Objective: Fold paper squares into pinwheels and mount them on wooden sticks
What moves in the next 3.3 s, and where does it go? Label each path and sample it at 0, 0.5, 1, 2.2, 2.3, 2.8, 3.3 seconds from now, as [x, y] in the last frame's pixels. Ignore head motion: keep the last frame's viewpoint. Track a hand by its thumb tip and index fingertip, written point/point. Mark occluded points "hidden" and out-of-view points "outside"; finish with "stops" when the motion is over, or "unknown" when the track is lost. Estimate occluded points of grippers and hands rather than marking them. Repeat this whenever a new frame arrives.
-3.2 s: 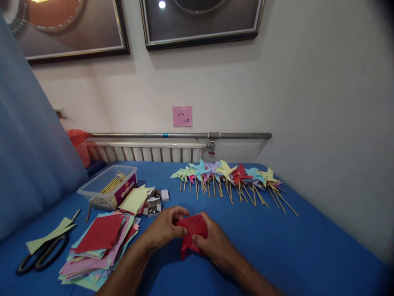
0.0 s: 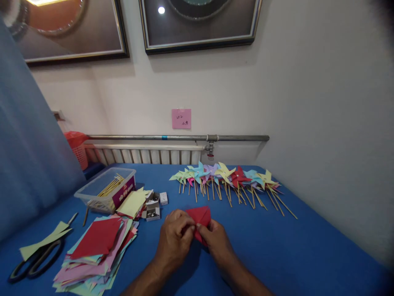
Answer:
red paper pinwheel: [200, 222] [200, 222] [200, 223] [195, 222] [195, 222] [193, 223] [190, 225]
left hand: [191, 225]/[197, 230] [191, 224]/[198, 230] [192, 224]/[199, 231] [193, 222]/[191, 215] [191, 218]/[190, 216] [190, 232]/[191, 221] [189, 226]/[187, 218]
right hand: [195, 223]/[192, 223] [192, 223]/[190, 223] [194, 219]/[190, 221] [193, 227]/[188, 221] [193, 227]/[189, 222] [193, 231]/[186, 225] [194, 221]/[192, 224]

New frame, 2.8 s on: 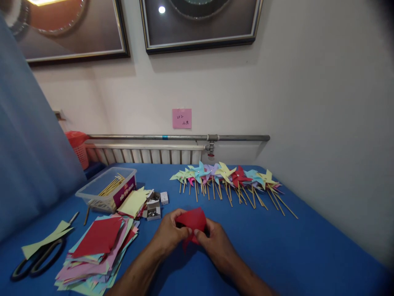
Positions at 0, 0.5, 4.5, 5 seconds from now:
left hand: [191, 231]/[191, 220] [190, 226]/[187, 217] [187, 219]/[193, 224] [189, 220]/[194, 226]
right hand: [194, 231]/[187, 224] [195, 220]/[193, 223] unknown

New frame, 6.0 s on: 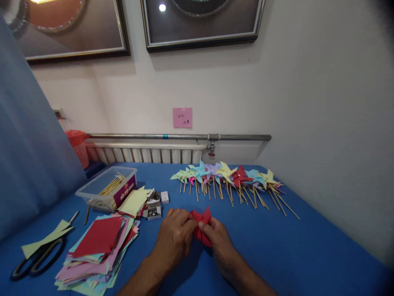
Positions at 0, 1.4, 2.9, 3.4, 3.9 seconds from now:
left hand: [192, 222]/[195, 230] [198, 227]/[192, 220] [151, 213]/[153, 217] [150, 208]/[151, 211] [164, 224]/[167, 228]

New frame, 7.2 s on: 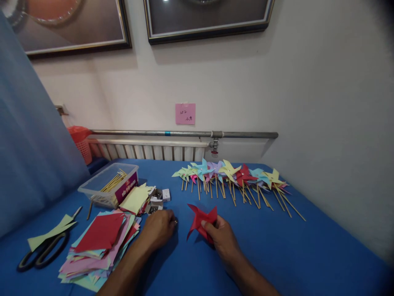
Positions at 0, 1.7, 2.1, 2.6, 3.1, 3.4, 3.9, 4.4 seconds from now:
silver thumbtack: hidden hidden [187, 222] [198, 225] stops
left hand: [171, 222]/[172, 224] [166, 223]/[168, 226] [185, 222]/[186, 226] [194, 225]/[197, 228] [194, 222]/[195, 228] [193, 222]/[194, 228] stops

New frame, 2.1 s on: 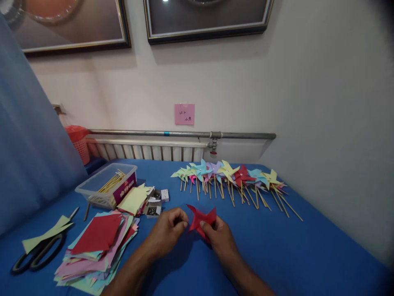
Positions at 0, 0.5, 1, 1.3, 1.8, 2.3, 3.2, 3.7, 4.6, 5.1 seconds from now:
silver thumbtack: [186, 223] [197, 226] [195, 226] [195, 226] [195, 226] [195, 226] [194, 226] [200, 225] hidden hidden
left hand: [183, 222]/[185, 227] [193, 226]/[196, 229] [192, 223]/[194, 229] [191, 223]/[192, 229] [191, 224]/[192, 230] [191, 225]/[191, 230] [190, 224]/[191, 229] [192, 219]/[191, 222] [199, 225]/[191, 225] [200, 228]/[191, 223]

